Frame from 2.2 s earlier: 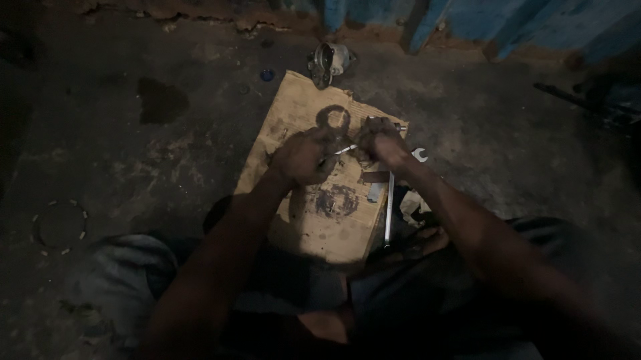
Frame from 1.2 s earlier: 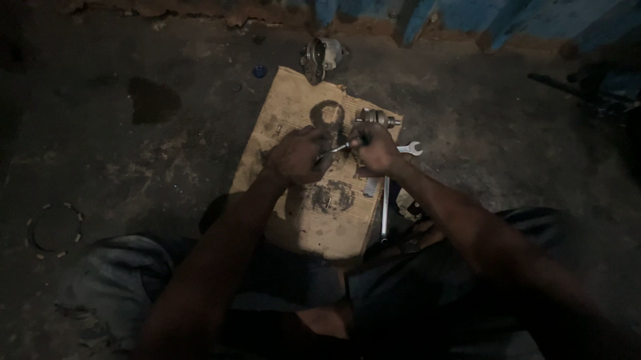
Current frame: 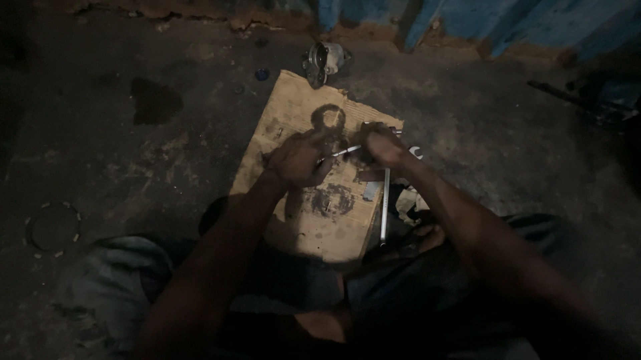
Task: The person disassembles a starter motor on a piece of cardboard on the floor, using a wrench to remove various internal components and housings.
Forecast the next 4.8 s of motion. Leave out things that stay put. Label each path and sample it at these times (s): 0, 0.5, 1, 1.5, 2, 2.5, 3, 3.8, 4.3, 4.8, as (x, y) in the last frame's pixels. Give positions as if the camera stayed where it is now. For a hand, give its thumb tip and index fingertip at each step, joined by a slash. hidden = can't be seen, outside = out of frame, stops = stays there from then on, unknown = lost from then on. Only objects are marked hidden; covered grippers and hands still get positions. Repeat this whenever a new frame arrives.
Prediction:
slim silver socket driver: (349, 150) (345, 147) (340, 151) (344, 151) (345, 149) (336, 156) (339, 151) (358, 137) (367, 136) (385, 126)
left hand: (329, 161)/(326, 159) (327, 163)/(325, 154) (331, 163)/(325, 161) (329, 164)/(328, 157) (328, 164)/(329, 157) (325, 171)/(326, 159) (325, 142)/(326, 124) (319, 145)/(318, 138) (319, 146)/(316, 142) (317, 145)/(315, 144)
right hand: (353, 141)/(346, 152) (352, 147)/(351, 141) (355, 144)/(354, 146) (360, 145)/(358, 148) (351, 142)/(347, 144) (339, 161)/(338, 154) (332, 162)/(332, 155) (349, 151)/(352, 148) (357, 147)/(357, 138) (375, 129)/(376, 131)

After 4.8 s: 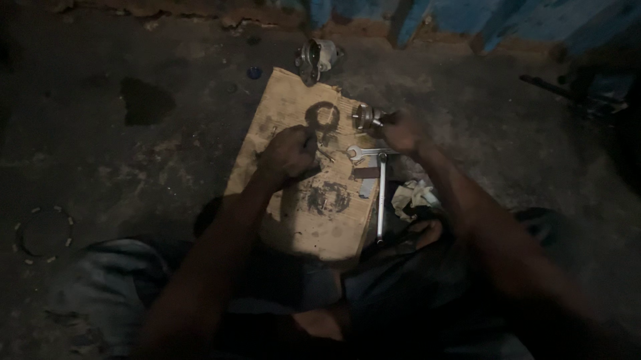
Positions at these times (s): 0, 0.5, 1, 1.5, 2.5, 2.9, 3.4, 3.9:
slim silver socket driver: (380, 123) (361, 138) (357, 122) (330, 152) (331, 145) (351, 123) (333, 150) (338, 151)
round metal end cap with brushes: hidden hidden (312, 160) (319, 156) (327, 156) stops
left hand: (312, 144)/(310, 143) (310, 155)/(311, 137) (293, 193)/(284, 163) (304, 186)/(294, 165) (326, 191)/(291, 157) (326, 190)/(292, 154) (322, 188)/(293, 158) (322, 189)/(293, 160)
right hand: (369, 126)/(371, 128) (351, 149)/(360, 134) (355, 144)/(355, 139) (342, 131)/(343, 142) (341, 122)/(344, 130) (351, 108)/(343, 124) (346, 126)/(343, 134) (347, 129)/(347, 134)

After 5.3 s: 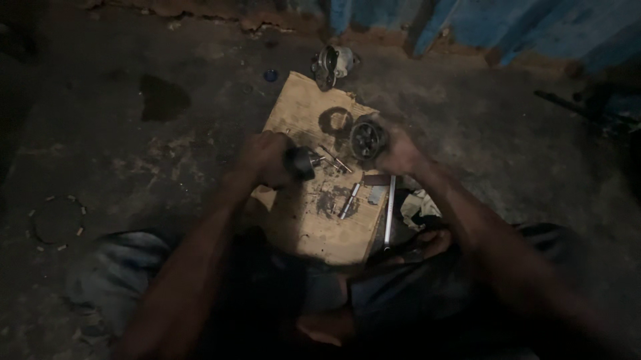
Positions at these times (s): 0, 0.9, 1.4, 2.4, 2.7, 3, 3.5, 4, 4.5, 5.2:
black cylindrical motor housing: (297, 164) (297, 177) (297, 177) (301, 176) (293, 178) (290, 179) (312, 170) (322, 158) (324, 157) (303, 152)
round metal end cap with brushes: (368, 139) (354, 144) (358, 136) (349, 132) (346, 143) stops
grey cast metal mounting housing: hidden hidden hidden hidden (262, 164) (269, 156) (282, 143) (296, 127) (299, 126) (302, 119)
motor armature with shaft: (316, 160) (313, 172) (313, 173) (317, 173) (316, 173) hidden hidden hidden hidden (305, 154)
left hand: (292, 179)/(290, 157) (294, 203)/(290, 168) (296, 204)/(290, 171) (298, 202)/(294, 170) (278, 203)/(283, 152) (276, 201)/(277, 165) (300, 124)/(301, 138) (312, 128)/(314, 126) (310, 131)/(312, 124) (299, 120)/(312, 128)
right hand: (355, 166)/(354, 124) (355, 171)/(348, 125) (366, 117)/(349, 115) (341, 148)/(345, 117) (339, 180)/(326, 134) (304, 204)/(297, 153) (319, 196)/(313, 153) (326, 184)/(328, 138) (328, 180)/(331, 127) (396, 165)/(393, 147)

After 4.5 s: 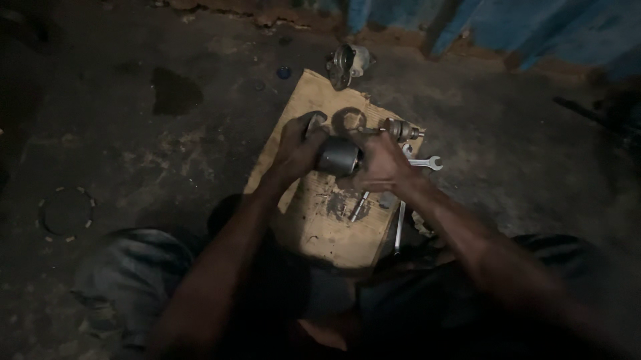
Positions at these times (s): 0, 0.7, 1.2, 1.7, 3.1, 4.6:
black cylindrical motor housing: (338, 156) (316, 150) (313, 157) (319, 157) (315, 153) (328, 146)
open-end wrench: (411, 162) (411, 162) (408, 162) hidden (393, 130) (400, 132)
long ring wrench: (402, 206) (402, 206) (391, 209) (385, 215) stops
grey cast metal mounting housing: (314, 124) (316, 118) (326, 130) (337, 132) (334, 142) hidden
motor armature with shaft: hidden (318, 152) (312, 159) (316, 159) (315, 131) (326, 132)
left hand: (325, 130)/(326, 122) (314, 118)/(326, 126) (318, 121)/(331, 130) (321, 125)/(340, 138) (315, 165)/(320, 113) (346, 159)/(327, 107)
right hand: (341, 179)/(345, 126) (409, 166)/(407, 148) (421, 160)/(424, 153) (378, 139)/(387, 129) (398, 137)/(403, 131) (417, 132)/(416, 134)

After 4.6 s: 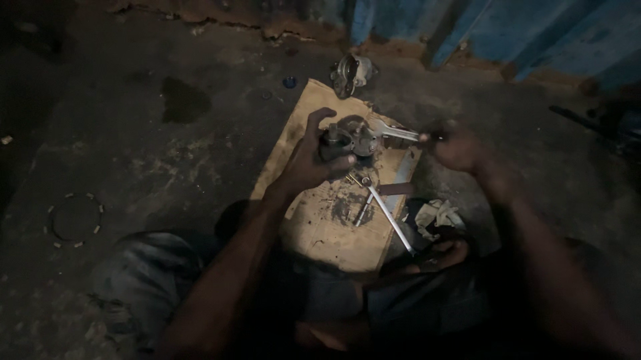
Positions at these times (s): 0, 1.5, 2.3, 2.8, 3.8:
black cylindrical motor housing: (335, 149) (321, 139) (323, 127) (313, 128) (296, 124)
open-end wrench: (406, 135) (436, 178) stops
grey cast metal mounting housing: hidden (347, 145) (332, 154) stops
motor armature with shaft: (334, 135) hidden (372, 139) (364, 141) (373, 131)
left hand: (353, 162)/(334, 111) (312, 111)/(300, 119) (344, 145)/(297, 91) (338, 141)/(280, 95) (324, 129)/(257, 93)
right hand: (421, 137)/(420, 139) (335, 157)/(339, 157) (386, 133)/(386, 134) (379, 141)/(386, 139) (394, 125)/(395, 129)

